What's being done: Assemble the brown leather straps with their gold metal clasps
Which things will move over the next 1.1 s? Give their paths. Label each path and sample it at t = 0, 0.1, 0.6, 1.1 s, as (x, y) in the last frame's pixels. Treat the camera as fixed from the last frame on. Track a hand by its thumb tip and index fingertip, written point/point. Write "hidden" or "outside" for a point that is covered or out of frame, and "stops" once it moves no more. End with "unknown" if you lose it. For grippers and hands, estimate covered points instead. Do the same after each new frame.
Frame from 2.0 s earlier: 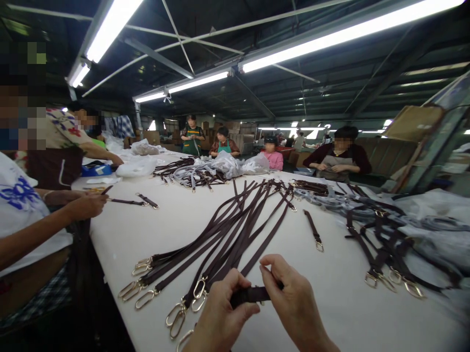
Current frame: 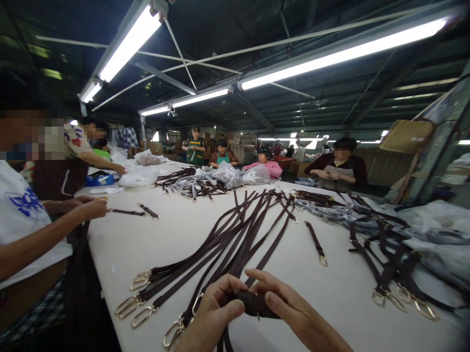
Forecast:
left hand: (247, 303)/(246, 294) (247, 311)/(243, 300) (236, 291)/(239, 294) (252, 320)/(238, 317)
right hand: (264, 292)/(246, 275) (262, 288)/(248, 287) (256, 288)/(257, 300) (246, 317)/(254, 307)

